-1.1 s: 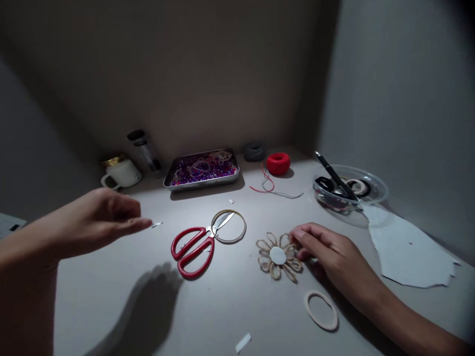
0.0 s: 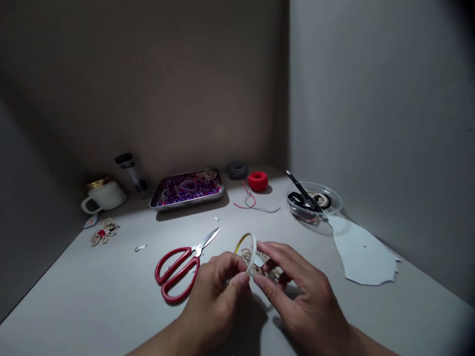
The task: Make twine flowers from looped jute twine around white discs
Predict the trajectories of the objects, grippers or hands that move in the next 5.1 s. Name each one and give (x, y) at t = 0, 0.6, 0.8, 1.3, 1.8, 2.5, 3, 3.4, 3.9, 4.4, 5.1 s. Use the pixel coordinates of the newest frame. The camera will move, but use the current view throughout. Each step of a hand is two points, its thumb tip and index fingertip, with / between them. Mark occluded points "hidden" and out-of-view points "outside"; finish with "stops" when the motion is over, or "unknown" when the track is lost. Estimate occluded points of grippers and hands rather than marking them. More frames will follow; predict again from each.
thin white tape roll with yellow core: (246, 254) (244, 257) (245, 256) (239, 259) (243, 262) (199, 232) stops
jute twine flower with white center disc: (258, 262) (258, 262) (258, 262) (258, 262) (258, 262) (258, 262) (258, 264) (259, 262) (255, 267) (258, 276) (254, 269)
left hand: (248, 273)/(247, 286) (248, 277)/(248, 286) (247, 276)/(248, 286) (243, 280)/(246, 292) (246, 281)/(248, 293) (249, 268)/(249, 271) (251, 264)/(246, 274) (244, 253)/(241, 258) (250, 259)/(246, 265) (247, 257)/(245, 263) (257, 271)/(254, 282)
right hand: (264, 276)/(256, 248) (259, 283)/(256, 268) (259, 282)/(268, 284) (264, 277)/(261, 284) (268, 289)/(270, 303) (269, 259)/(272, 268) (264, 265)/(259, 256) (274, 257)/(269, 236) (262, 261)/(265, 235) (261, 272)/(263, 251) (258, 270)/(266, 249)

